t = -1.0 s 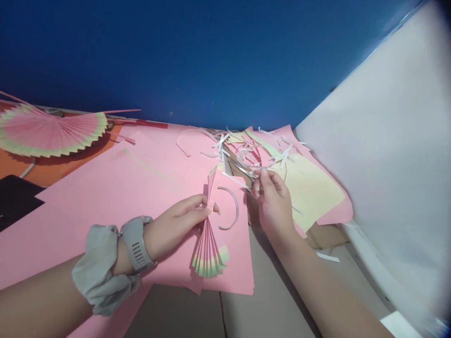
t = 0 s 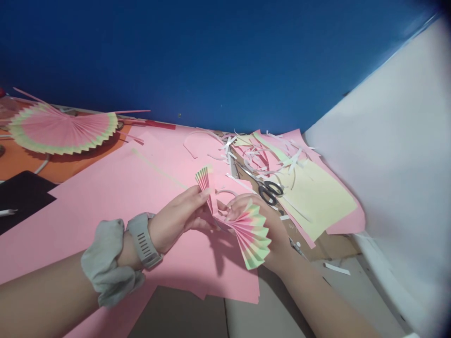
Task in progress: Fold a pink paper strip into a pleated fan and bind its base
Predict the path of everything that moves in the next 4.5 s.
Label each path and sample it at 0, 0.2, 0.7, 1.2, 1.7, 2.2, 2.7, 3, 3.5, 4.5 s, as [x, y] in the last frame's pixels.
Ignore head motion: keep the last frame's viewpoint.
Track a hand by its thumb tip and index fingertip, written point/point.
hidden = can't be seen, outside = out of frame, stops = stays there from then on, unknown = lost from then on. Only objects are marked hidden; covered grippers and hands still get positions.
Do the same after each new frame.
small pink pleated paper fan with green edge: [227, 221] [225, 217] [228, 212] [229, 209] [229, 211] [233, 216] [228, 219] [221, 216] [216, 224] [216, 232]
left hand: [212, 190]/[221, 197] [217, 190]/[215, 193] [227, 208]/[224, 216] [232, 222]/[230, 222] [237, 229]/[238, 229] [235, 235]/[235, 232] [237, 244]/[237, 239] [225, 207]/[229, 221] [223, 208]/[218, 215] [230, 224]/[228, 229]
right hand: [236, 227]/[231, 220] [232, 227]/[227, 221] [228, 222]/[229, 220] [228, 217]/[230, 214] [246, 225]/[237, 204] [259, 249]/[238, 203] [255, 219]/[250, 211] [250, 220]/[251, 216] [239, 229]/[241, 222] [236, 225]/[239, 221]

